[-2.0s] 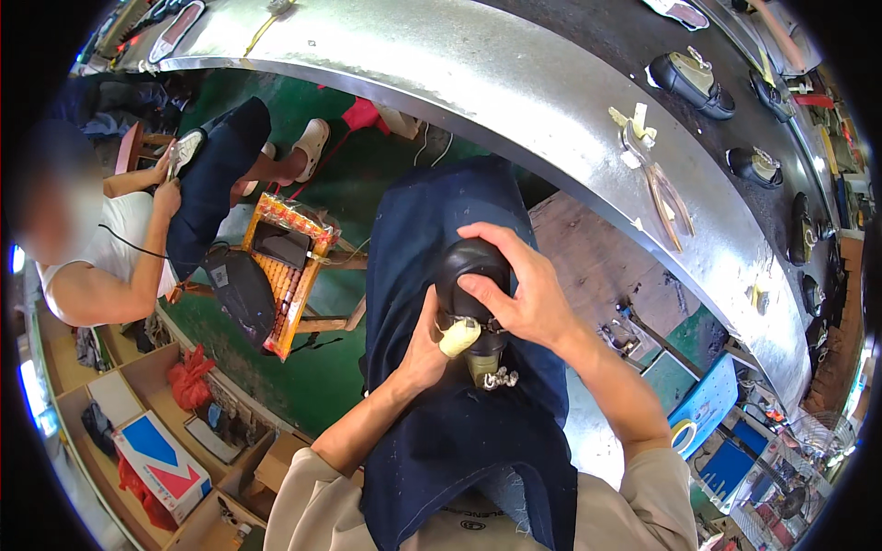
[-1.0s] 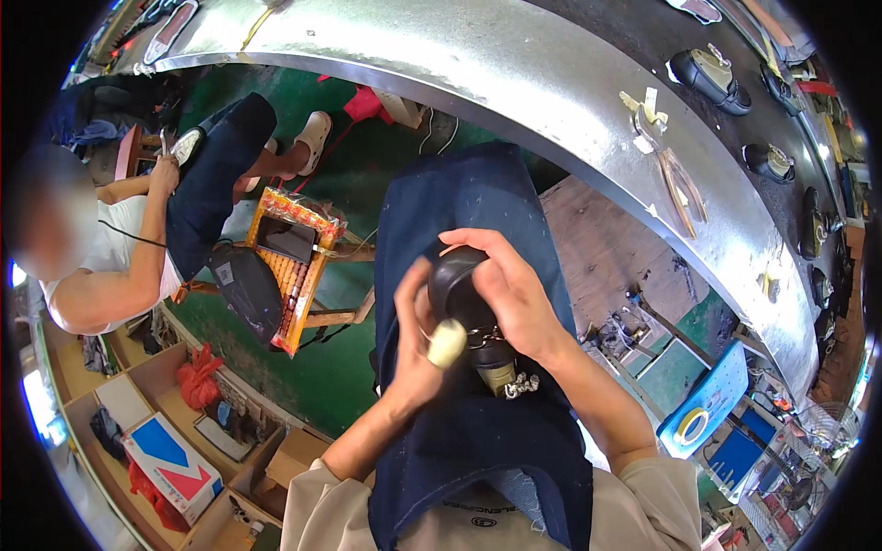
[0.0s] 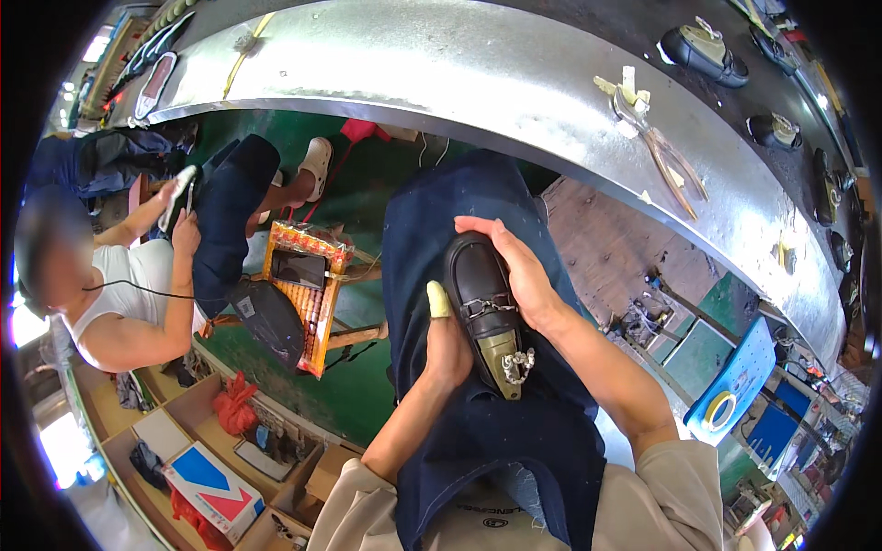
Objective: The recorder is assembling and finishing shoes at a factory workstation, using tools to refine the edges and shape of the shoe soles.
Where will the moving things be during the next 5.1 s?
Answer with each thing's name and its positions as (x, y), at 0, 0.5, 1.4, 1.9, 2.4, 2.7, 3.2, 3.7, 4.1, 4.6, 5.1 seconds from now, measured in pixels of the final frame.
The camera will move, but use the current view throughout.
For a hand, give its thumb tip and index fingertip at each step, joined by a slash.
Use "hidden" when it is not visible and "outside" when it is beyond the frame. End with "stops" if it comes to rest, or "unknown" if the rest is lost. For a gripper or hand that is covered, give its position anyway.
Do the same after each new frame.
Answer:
metal lasting pliers: (666, 160) (666, 160) (666, 160) (666, 160) (666, 160) (666, 160) (666, 160) (666, 160) (632, 175) (496, 243) (500, 283)
black loafer on green last: (485, 310) (480, 234) (687, 32) stops
black loafer on green last: hidden outside outside (523, 10) (446, 37) (448, 36) (480, 51) (496, 43) stops
black loafer on green last: hidden outside outside outside (703, 5) outside outside (449, 307) (473, 279) (473, 297) (466, 300)
left hand: (419, 281)/(463, 262) (411, 219)/(456, 200) (444, 86)/(459, 54) (470, 83)/(397, 29) (353, 44)/(385, 53) (366, 32)/(399, 49) (443, 98)/(419, 71) (374, 276)/(441, 260) (463, 236)/(457, 193) (469, 265)/(462, 220) (453, 266)/(447, 225)
right hand: (495, 224)/(457, 225) (498, 322)/(512, 248) outside outside/(580, 19) (715, 30)/(744, 36) (707, 20)/(720, 37) outside (633, 150)/(650, 125) (597, 202)/(613, 191) (497, 252)/(509, 231) (503, 296)/(485, 293)

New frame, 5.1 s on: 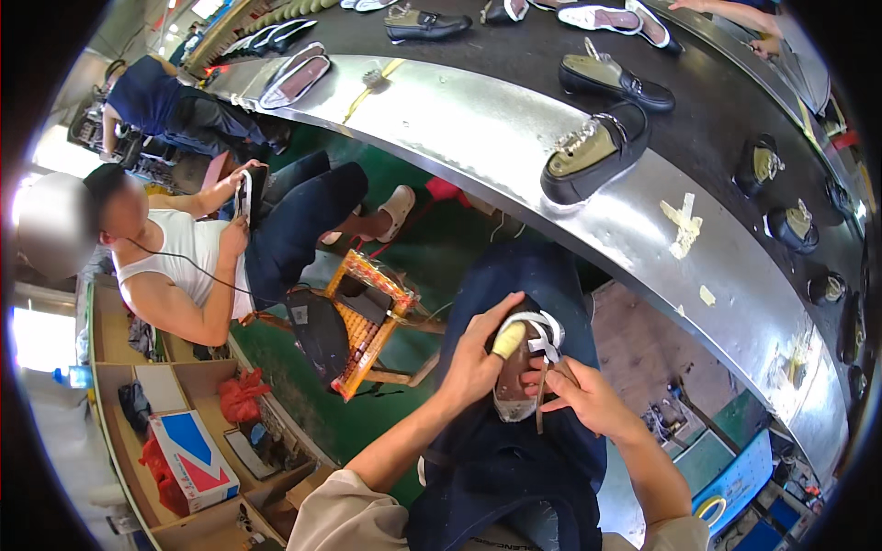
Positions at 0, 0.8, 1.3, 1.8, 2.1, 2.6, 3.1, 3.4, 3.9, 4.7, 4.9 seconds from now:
metal lasting pliers: (550, 358) (685, 249) (702, 256) (702, 256) (702, 256) (689, 233) (561, 368) (553, 363) (543, 367) (593, 335) (545, 337)
black loafer on green last: (522, 364) (527, 371) (539, 408) (544, 406) (517, 353) (534, 352) (546, 359) (543, 363) (541, 366) stops
left hand: (513, 335)/(518, 298) (514, 405)/(531, 394) (545, 376)/(561, 380) (542, 357)/(554, 383) (493, 292)/(518, 302) (532, 323)/(546, 287) (531, 328)/(535, 298) (528, 339)/(538, 309) (522, 314)/(532, 294) (526, 345)/(524, 304) (528, 347)/(520, 305)
right hand: (550, 370)/(534, 364) (661, 296)/(673, 277) (554, 392)/(525, 387) (551, 394)/(533, 398) (564, 360)/(553, 373) (680, 251)/(690, 243) (563, 378)/(544, 372) (546, 382)/(555, 379) (545, 393)/(557, 389) (577, 350)/(573, 340) (553, 355)/(558, 345)

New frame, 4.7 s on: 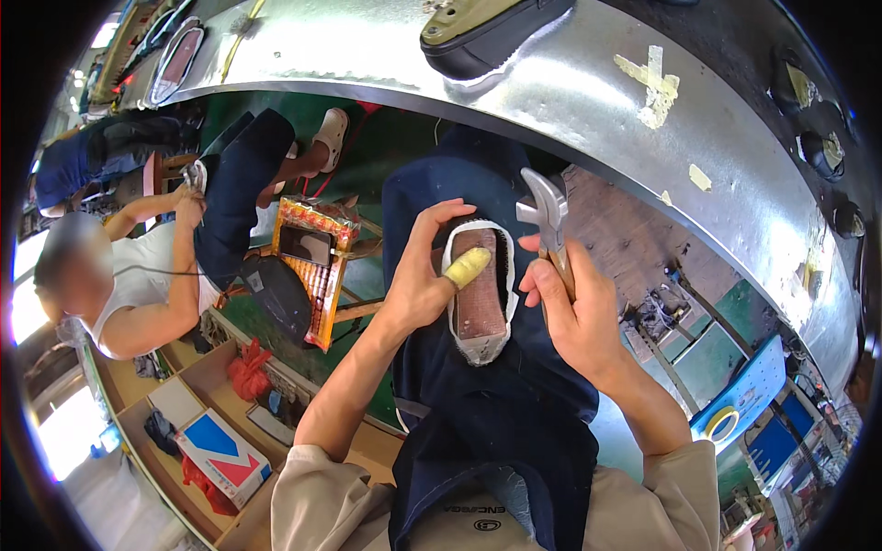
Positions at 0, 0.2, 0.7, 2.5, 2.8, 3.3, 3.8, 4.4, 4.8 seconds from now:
metal lasting pliers: (554, 241) (497, 249) (535, 269) (503, 304) (512, 244) (485, 233) (559, 226) (570, 244) (506, 283)
black loafer on green last: (480, 291) (480, 297) (478, 288) (494, 262) (489, 269) (484, 266) (478, 322) (482, 272) (496, 271)
left hand: (479, 260)/(467, 211) (480, 263)/(462, 213) (478, 246)/(464, 200) (485, 308)/(455, 265) (455, 264)/(449, 228) (473, 252)/(446, 212) (464, 350)/(466, 291) (446, 207)/(452, 198) (450, 253)/(462, 227)
right hand: (535, 264)/(530, 249) (510, 271)/(515, 256) (528, 286)/(543, 286) (510, 316)/(535, 304) (512, 269)/(540, 262) (486, 250)/(508, 238) (549, 226)/(548, 241) (557, 255)/(547, 253) (517, 310)/(524, 297)

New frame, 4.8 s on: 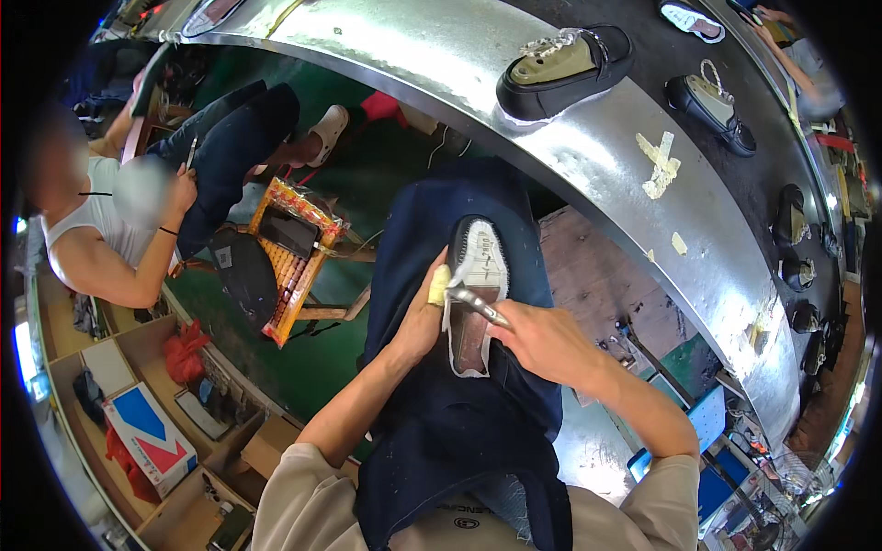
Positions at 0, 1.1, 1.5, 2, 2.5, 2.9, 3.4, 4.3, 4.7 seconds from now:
metal lasting pliers: (485, 309) (492, 309) (495, 302) (509, 324) (594, 190) (660, 171) stops
black loafer on green last: (564, 73) (564, 73) (564, 73) (564, 73) (564, 73) (564, 73) (583, 83) (421, 12) (421, 10)
black loafer on green last: (475, 296) (482, 291) (479, 292) (475, 291) (466, 293) (482, 259) (719, 93) (737, 105) (737, 105)
black loafer on green last: outside outside outside outside outside outside outside (655, 39) (506, 46)
left hand: (439, 271)/(449, 249) (481, 316)/(439, 253) (473, 307)/(441, 247) (478, 280)/(457, 244) (471, 272)/(454, 243) (419, 199)/(490, 204) (549, 113)/(529, 69) (414, 52)/(378, 28) (490, 135)/(438, 64)
right hand: (495, 334)/(501, 323) (496, 323)/(508, 305) (500, 322)/(506, 316) (505, 328)/(501, 331) (587, 221)/(603, 212) (534, 293)/(496, 296) (699, 110)/(723, 108) (695, 64)/(653, 63) (561, 108)/(542, 131)

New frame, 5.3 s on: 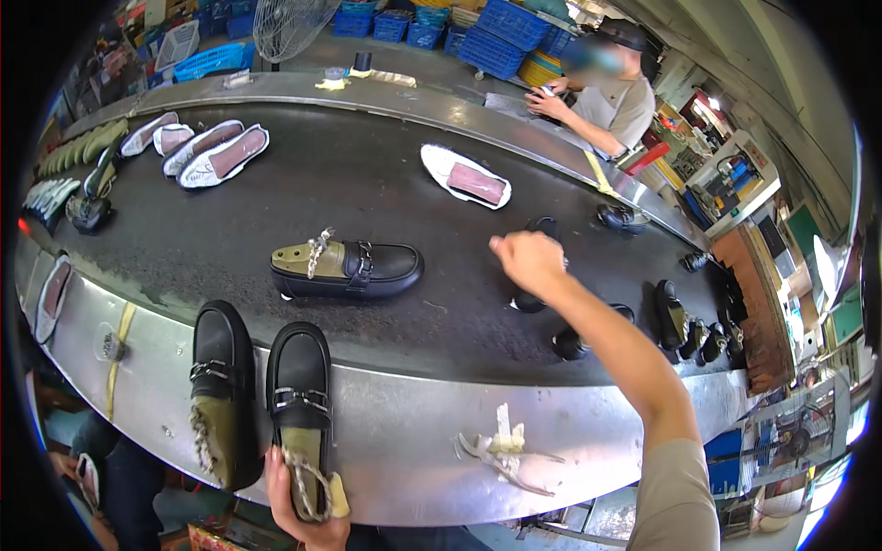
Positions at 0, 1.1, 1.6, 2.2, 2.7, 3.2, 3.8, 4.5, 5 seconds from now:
metal lasting pliers: (507, 464) (507, 464) (507, 464) (491, 430) outside outside outside outside outside
black loafer on green last: (466, 176) (494, 304) outside outside outside outside outside outside outside
left hand: (327, 483)/(266, 464) (311, 512)/(273, 487) (299, 523)/(319, 513) (378, 528)/(351, 501) outside/(354, 539) outside outside (358, 538)/(376, 531) outside/(370, 540)
right hand: (493, 243)/(507, 254) (498, 373)/(473, 344) outside (481, 439)/(493, 413) outside outside outside outside outside

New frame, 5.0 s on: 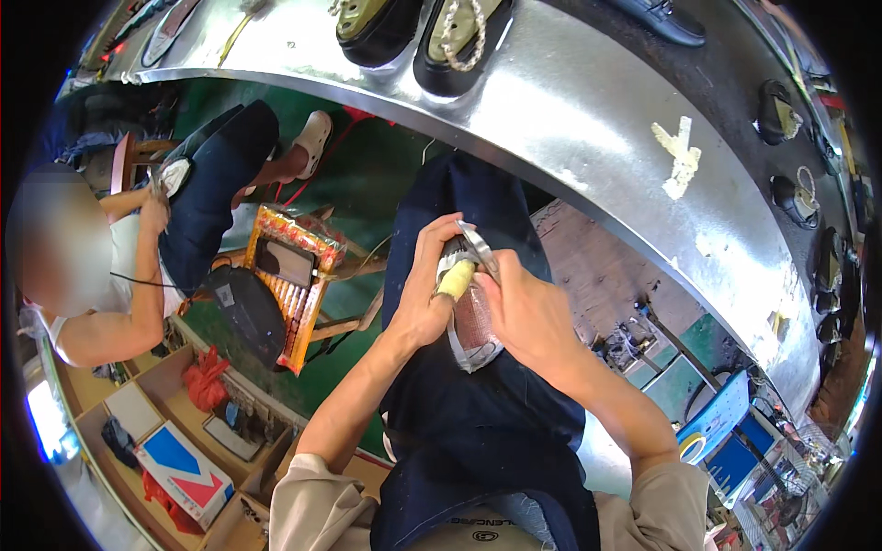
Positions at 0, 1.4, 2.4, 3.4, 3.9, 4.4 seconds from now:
metal lasting pliers: (482, 255) (509, 313) (514, 305) (500, 258) (565, 295) (526, 312)
black loafer on green last: (469, 303) (502, 291) (500, 299) (492, 296) (519, 328) (497, 285)
left hand: (457, 268)/(459, 227) (468, 324)/(484, 308) (484, 298)/(462, 246) (495, 299)/(464, 225) (467, 317)/(449, 243) (459, 258)/(476, 238)
right hand: (486, 280)/(502, 274) (520, 338)/(532, 327) (509, 333)/(529, 332) (509, 283)/(524, 278) (545, 313)/(535, 305) (522, 326)/(525, 320)

